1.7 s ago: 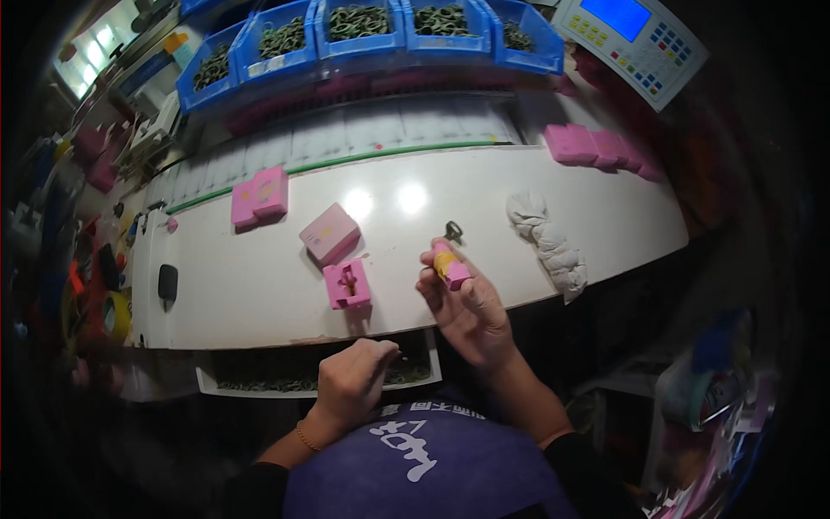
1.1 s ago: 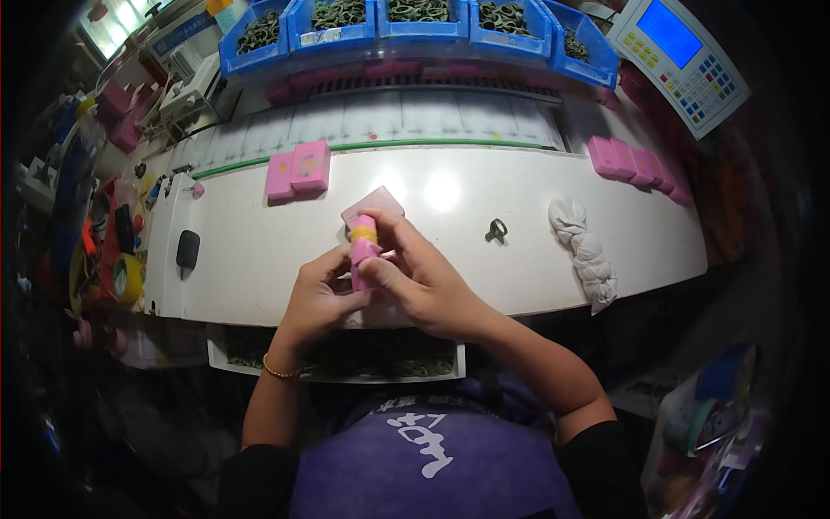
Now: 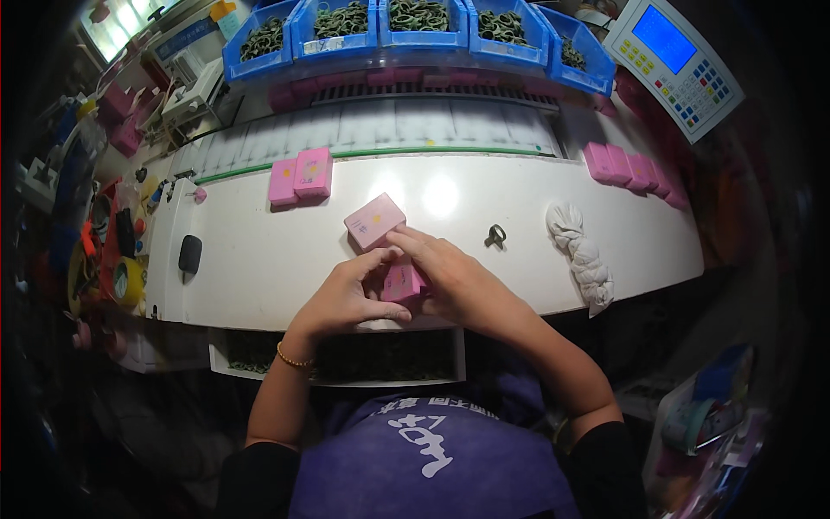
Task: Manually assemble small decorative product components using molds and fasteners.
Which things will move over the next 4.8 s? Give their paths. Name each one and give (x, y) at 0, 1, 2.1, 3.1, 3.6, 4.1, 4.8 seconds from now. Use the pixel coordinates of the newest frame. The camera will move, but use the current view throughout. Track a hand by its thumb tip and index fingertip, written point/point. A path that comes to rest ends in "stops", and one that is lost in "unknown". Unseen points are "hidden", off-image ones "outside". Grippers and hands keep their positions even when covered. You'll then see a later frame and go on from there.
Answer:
pink rubber mold block: (402, 280) hidden (328, 280) (223, 138) (201, 140) (201, 140) hidden
pink rubber mold block with pale face: (375, 221) (375, 221) (375, 221) (375, 221) (387, 218) (432, 285) (436, 286)
left hand: (403, 314)/(398, 249) (469, 349)/(461, 331) (345, 299)/(324, 270) (246, 144)/(209, 137) (402, 231)/(377, 199) (440, 302)/(431, 264) (445, 306)/(436, 267)
right hand: (417, 297)/(397, 230) (455, 339)/(452, 331) (492, 252)/(491, 236) (512, 269)/(511, 257) (513, 270)/(511, 256) (440, 312)/(451, 263) (455, 305)/(454, 253)

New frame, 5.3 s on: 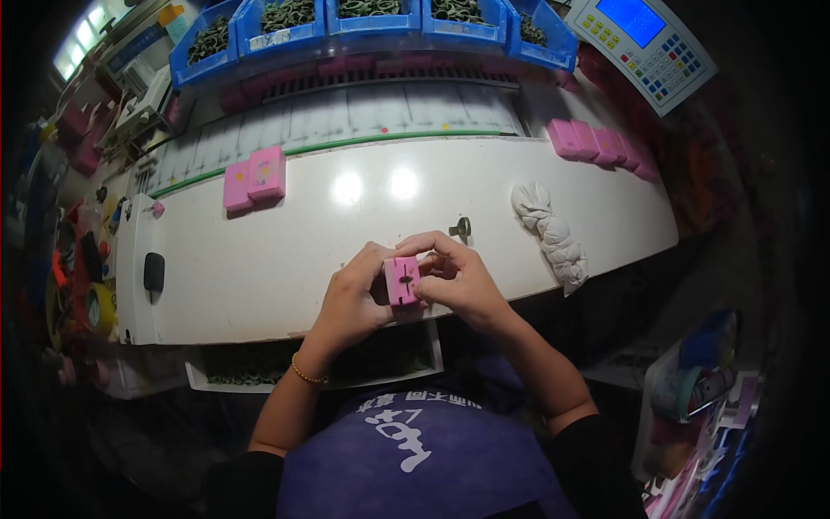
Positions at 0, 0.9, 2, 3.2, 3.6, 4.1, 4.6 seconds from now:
left hand: (420, 306)/(402, 268) (420, 306)/(407, 267) (426, 307)/(405, 262) (421, 304)/(403, 259) (404, 297)/(386, 259) (389, 284)/(384, 249) (387, 265)/(374, 253)
right hand: (415, 286)/(401, 252) (413, 267)/(403, 257) (416, 281)/(401, 262) (469, 290)/(446, 242) (436, 251)/(413, 256) (419, 300)/(411, 257) (427, 225)/(433, 185)

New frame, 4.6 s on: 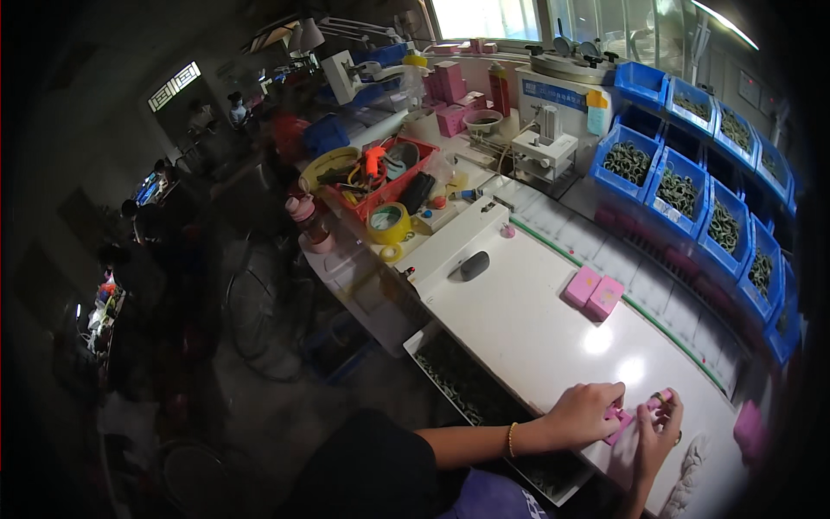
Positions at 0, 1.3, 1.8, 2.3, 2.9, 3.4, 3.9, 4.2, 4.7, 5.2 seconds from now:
pink rubber mold block with pale face: (617, 423) (603, 418) (591, 426) (606, 407) (597, 406) (609, 410) (603, 414) (593, 410) (598, 401) (590, 344)
pink and yellow mold core half: (654, 404) (645, 398) (645, 398) (645, 398) (645, 398) (645, 398) (645, 398) (645, 398) (645, 398) (640, 392)
pink and yellow mold core half: (665, 394) (651, 383) stops
dark green wax ring with stem: (659, 397) (649, 389) stops
knotted white cloth pouch: (687, 474) (692, 456) (616, 423) (707, 453) (691, 476) stops
left hand: (613, 417)/(613, 404) (580, 459)/(623, 384) (577, 460)/(622, 382) (588, 419)/(607, 422) (596, 395)/(601, 385) (577, 413)/(590, 393) (579, 418)/(583, 405) (584, 381)/(587, 380) (591, 387)/(601, 364) (583, 321)/(590, 317)
right hand: (644, 414)/(668, 391) (689, 464)/(710, 442) (610, 454)/(625, 417) (685, 476)/(712, 446) (589, 423)/(616, 401) (587, 446)/(603, 441) (586, 452)/(597, 436) (593, 443)/(610, 420) (577, 434)/(608, 406) (627, 403)/(663, 362)

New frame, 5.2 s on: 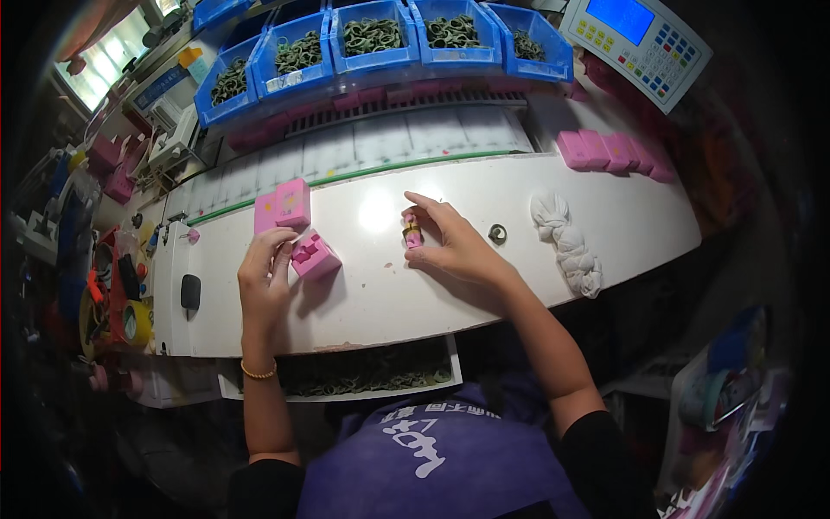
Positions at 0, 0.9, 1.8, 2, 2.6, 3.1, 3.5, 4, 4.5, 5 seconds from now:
pink and yellow mold core half: (414, 237) (441, 258) (439, 247) (439, 247) (412, 304) (422, 308) (426, 325) (410, 289) (418, 291) (427, 295)
pink and yellow mold core half: (410, 218) (401, 296) (425, 323) (402, 308) (397, 309) (410, 319) (424, 343) (416, 306) (413, 310) (423, 315)
dark green wax ring with stem: (411, 227) (398, 291) (454, 268) (455, 226) (461, 229) stops
knotted white cloth pouch: (567, 241) (567, 241) (567, 241) (567, 241) (567, 241) (567, 241) (567, 241) (494, 280) (454, 364) (571, 238)
left hand: (284, 247)/(287, 238) (392, 295)/(398, 289) (413, 318)/(420, 335) (407, 319)/(402, 315) (404, 320)/(401, 303) (414, 329)/(410, 302) (433, 360)/(433, 305) (432, 319)/(410, 278) (433, 337)/(420, 278) (436, 330)/(428, 275)
right hand: (410, 258)/(408, 195) (436, 269)/(432, 258) (448, 303)/(440, 265) (456, 254)/(459, 220) (430, 309)/(424, 295) (432, 310)/(423, 279) (449, 309)/(446, 260) (499, 308)/(488, 270) (469, 362)/(434, 329) (458, 326)/(468, 265)

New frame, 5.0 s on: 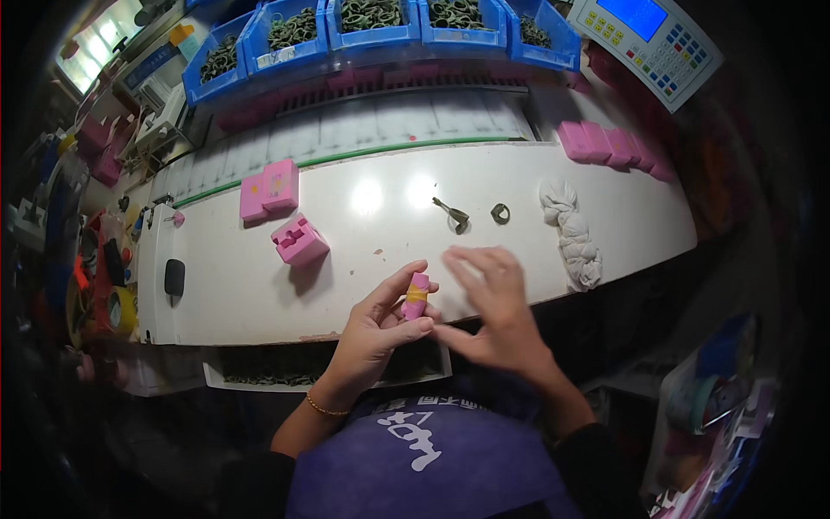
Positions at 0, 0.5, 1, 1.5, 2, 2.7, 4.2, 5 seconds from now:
pink rubber mold block with pale face: (300, 243) (300, 243) (300, 243) (357, 279) (371, 282) (384, 311) (227, 146) (191, 158)
pink and yellow mold core half: (419, 285) (422, 286) (434, 280) (360, 241) (388, 272) hidden hidden hidden
pink and yellow mold core half: (414, 306) (411, 304) (427, 303) (366, 265) (390, 292) hidden hidden hidden
dark green wax ring with stem: (456, 217) (456, 217) (456, 217) (456, 217) (456, 217) (456, 217) (446, 226) (434, 268)
left hand: (428, 323)/(420, 264) (429, 301)/(422, 266) (326, 267)/(322, 244) (370, 273)/(361, 256) (357, 273)/(370, 262) (386, 327)/(391, 292) (248, 153)/(224, 155) (408, 269)/(418, 256)
right hand: (450, 318)/(463, 255) (414, 321)/(428, 270) (418, 322)/(433, 268) (364, 296)/(358, 234) (387, 304)/(390, 252) (383, 346)/(372, 267) (445, 244)/(452, 234) (438, 287)/(437, 268)

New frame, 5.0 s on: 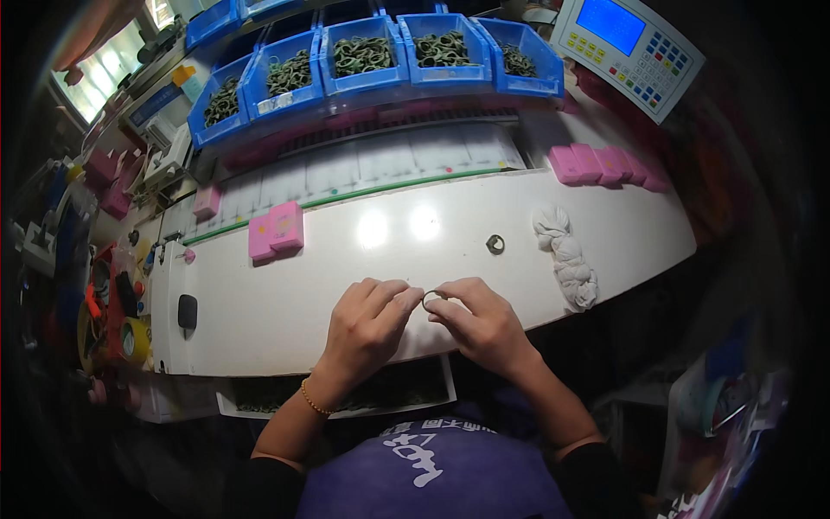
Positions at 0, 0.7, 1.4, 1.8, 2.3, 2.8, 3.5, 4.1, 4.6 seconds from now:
dark green wax ring: (495, 244) (495, 244) (495, 244) (495, 244) (495, 244) (489, 249) (439, 301) (432, 321) hidden
dark green wax ring with stem: (432, 301) (415, 321) (524, 243) (487, 259) (456, 294) (447, 297) (434, 302) (429, 321) hidden
left hand: (408, 302)/(416, 290) (397, 323)/(396, 314) (413, 377)/(411, 366) (421, 335)/(424, 322) (465, 329)/(459, 271) (429, 294)/(435, 279) (420, 297)/(442, 288) (419, 316)/(433, 304) (435, 329)/(444, 312)
right hand: (437, 318)/(435, 300) (429, 337)/(429, 325) (504, 255)/(508, 244) (468, 274)/(468, 266) (467, 302)/(450, 300) (490, 274)/(492, 268) (445, 318)/(449, 303) (448, 328)/(443, 317) (452, 338)/(445, 323)

